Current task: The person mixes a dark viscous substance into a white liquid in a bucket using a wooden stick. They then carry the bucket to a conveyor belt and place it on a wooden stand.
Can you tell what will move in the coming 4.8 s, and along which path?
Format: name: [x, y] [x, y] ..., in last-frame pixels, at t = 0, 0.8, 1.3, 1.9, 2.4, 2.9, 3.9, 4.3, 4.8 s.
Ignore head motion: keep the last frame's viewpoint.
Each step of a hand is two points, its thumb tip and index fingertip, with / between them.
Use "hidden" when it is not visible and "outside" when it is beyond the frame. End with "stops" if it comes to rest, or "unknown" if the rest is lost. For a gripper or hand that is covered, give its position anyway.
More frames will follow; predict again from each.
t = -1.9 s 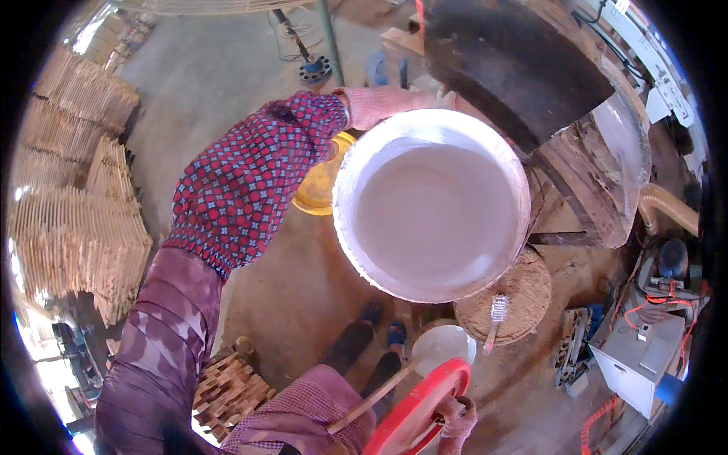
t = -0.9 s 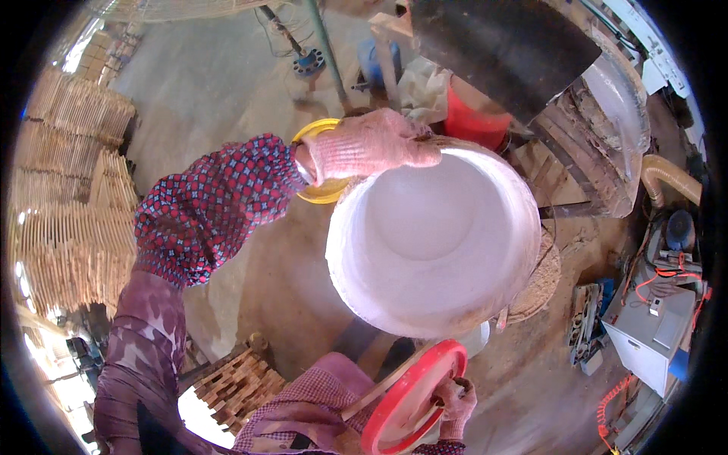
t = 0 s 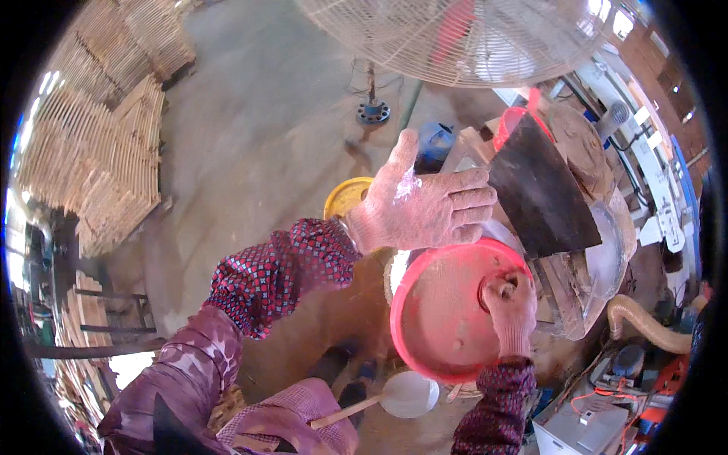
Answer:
red bucket lid: [461, 309] [459, 279] [490, 313] stops
long wooden stirring stick: [347, 412] [347, 412] [362, 439] outside outside outside [416, 447] [416, 447] outside
left hand: [405, 130]/[491, 179] [330, 329]/[357, 319] [374, 445]/[366, 427] outside outside outside outside outside outside
right hand: [499, 286]/[512, 279] [489, 251]/[496, 245] [447, 417]/[445, 415] [376, 416]/[378, 416] [409, 429]/[411, 426] [399, 427]/[402, 426] [409, 418]/[409, 420] [414, 417]/[413, 420] [407, 430]/[410, 432]

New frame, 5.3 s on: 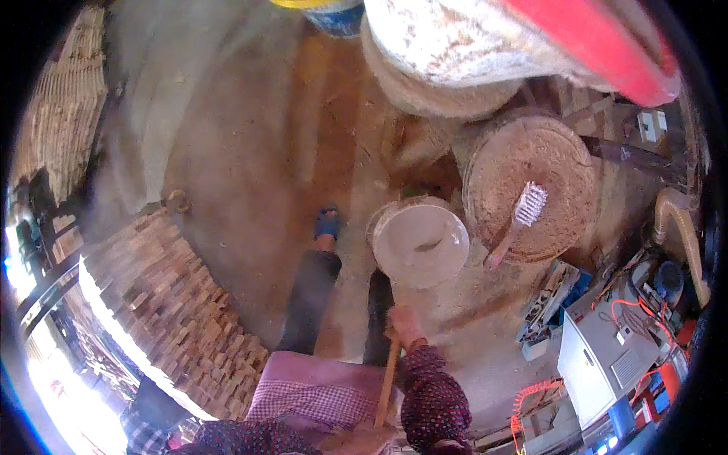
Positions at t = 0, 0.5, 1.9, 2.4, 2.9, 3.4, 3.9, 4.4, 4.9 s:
long wooden stirring stick: [389, 373] [384, 366] [417, 356] [409, 345] [349, 349] [351, 329] [325, 377] [312, 379] [309, 376]
white-bristled scrub brush: [519, 221] [519, 221] [519, 221] [519, 221] [519, 221] [522, 221] [440, 298] [415, 296] [406, 294]
left hand: [418, 398]/[420, 398] [417, 413]/[419, 413] [428, 403]/[429, 406] [414, 406]/[416, 410] [352, 375]/[355, 380] [395, 292]/[386, 297] [360, 353]/[361, 355] [354, 357]/[352, 357] [352, 356]/[352, 355]
right hand: [391, 313]/[396, 318] [381, 303]/[384, 311] [409, 294]/[413, 289] [397, 293]/[401, 289] [474, 286]/[497, 270] [499, 244]/[504, 240] [434, 317]/[437, 314] [419, 317]/[420, 311] [407, 317]/[407, 313]

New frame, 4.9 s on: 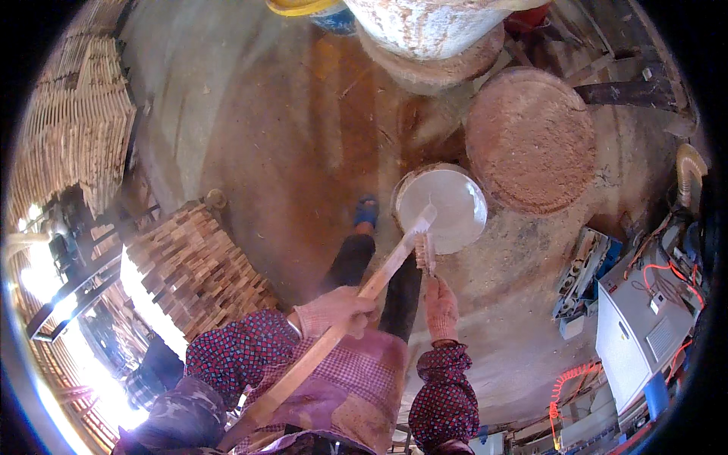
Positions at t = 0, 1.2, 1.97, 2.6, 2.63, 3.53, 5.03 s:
long wooden stirring stick: [333, 332] [336, 308] [338, 292] [333, 286] [333, 286] [321, 297] [342, 314]
white-bristled scrub brush: [427, 255] [446, 214] [444, 224] [427, 239] [427, 239] [447, 232] [455, 241]
left hand: [374, 311]/[375, 312] [361, 315]/[356, 313] [360, 288]/[353, 281] [364, 276]/[365, 261] [361, 277]/[364, 261] [351, 286]/[352, 277] [335, 320]/[357, 323]
right hand: [431, 279]/[433, 278] [447, 233]/[455, 237] [445, 245]/[450, 241] [433, 259]/[439, 251] [433, 258]/[439, 252] [449, 256]/[456, 252] [454, 260]/[457, 258]

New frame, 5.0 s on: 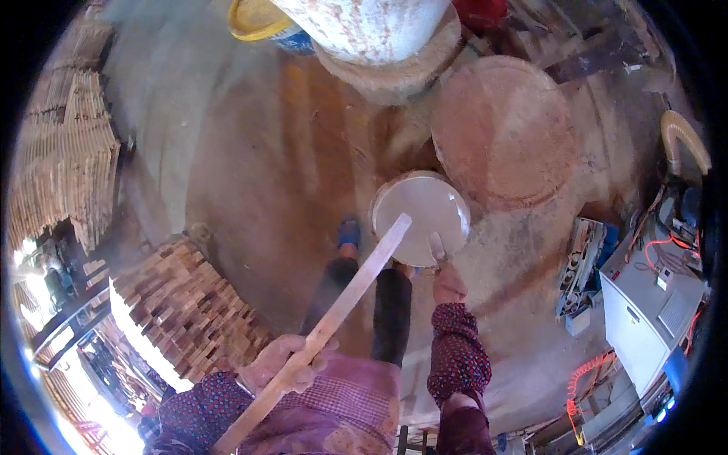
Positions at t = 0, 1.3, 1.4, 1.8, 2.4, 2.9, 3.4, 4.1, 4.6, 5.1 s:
long wooden stirring stick: [316, 337] [327, 349] [329, 348] [328, 340] [335, 344] [353, 354] [359, 366] [356, 399] outside hidden
white-bristled scrub brush: [438, 250] [453, 277] [453, 262] [449, 263] [449, 253] [450, 267] [464, 269] [516, 358] [580, 321] [667, 233]
left hand: [309, 343]/[335, 345] [335, 345]/[353, 344] [336, 340]/[355, 341] [337, 334]/[353, 333] [345, 333]/[360, 333] [356, 352]/[370, 350] [364, 357]/[381, 352] [361, 401]/[376, 393] outside unknown
right hand: [440, 270]/[443, 268] [457, 297]/[459, 292] [455, 285]/[458, 282] [446, 282]/[449, 282] [451, 275]/[455, 270] [454, 287]/[457, 284] [462, 292]/[465, 292] [512, 365]/[506, 371] [563, 336]/[555, 340] [651, 256]/[647, 260]

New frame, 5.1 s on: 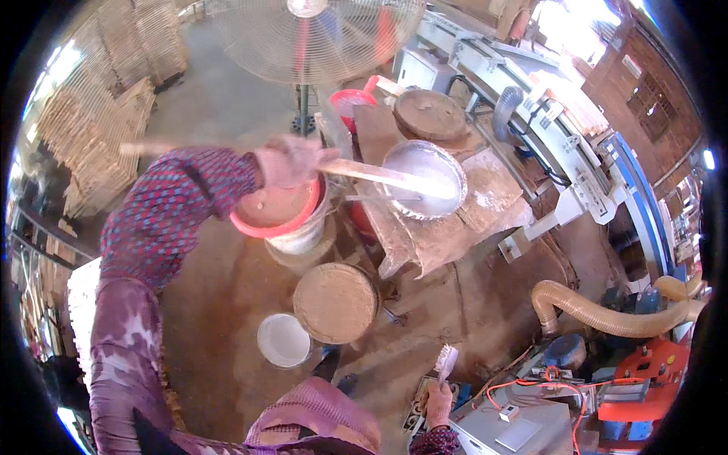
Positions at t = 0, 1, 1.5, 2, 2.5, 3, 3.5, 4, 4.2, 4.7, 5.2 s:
long wooden stirring stick: [284, 162] [355, 122] [374, 129] hidden hidden hidden [375, 112] stops
white-bristled scrub brush: [445, 366] [468, 175] [462, 179] hidden hidden hidden [471, 174] [471, 174] [471, 174] hidden hidden
small white bucket with wire handle: [284, 340] [284, 340] [284, 340] [284, 340] [284, 340] [283, 339] [279, 375] [433, 392] [526, 354] [613, 226] [585, 154]
left hand: [320, 177]/[338, 158] [377, 140]/[375, 132] [366, 136]/[360, 106] [230, 328]/[231, 325] [278, 349]/[276, 347] [292, 343]/[298, 349] [291, 385]/[293, 392] [428, 413]/[417, 402] [509, 375]/[508, 361] [621, 217]/[612, 221] [577, 147]/[573, 148]
right hand: [438, 384]/[435, 387] [476, 192]/[480, 185] [480, 188]/[482, 168] [353, 372]/[353, 369] [346, 349]/[340, 360] [320, 372]/[319, 377] [301, 389]/[291, 391] [424, 375]/[396, 374] [515, 359]/[490, 349] [647, 196]/[619, 187] [581, 130]/[566, 125]

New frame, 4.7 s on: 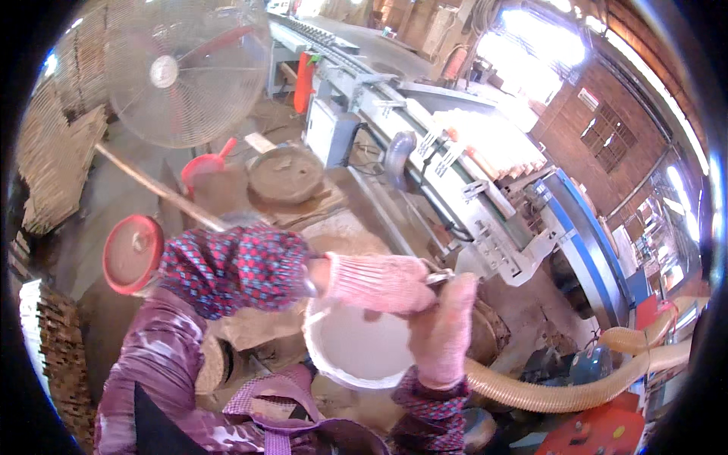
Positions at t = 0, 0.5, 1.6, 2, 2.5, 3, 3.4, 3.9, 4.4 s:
small white bucket with wire handle: [362, 336] [392, 217] hidden hidden hidden hidden hidden hidden hidden
left hand: [419, 313]/[399, 318] [387, 200]/[388, 202] [462, 117]/[460, 110] [466, 128]/[466, 137] [465, 145]/[465, 143] [466, 144]/[463, 143] [458, 144]/[462, 141] [465, 132]/[467, 143] [407, 112]/[403, 112]
right hand: [478, 280]/[408, 266] [396, 175]/[376, 171] [558, 257]/[559, 253] [565, 275]/[566, 278] [485, 183]/[500, 166] [485, 181]/[497, 166] [477, 178]/[495, 164] [481, 165]/[494, 153] [460, 168]/[470, 171]

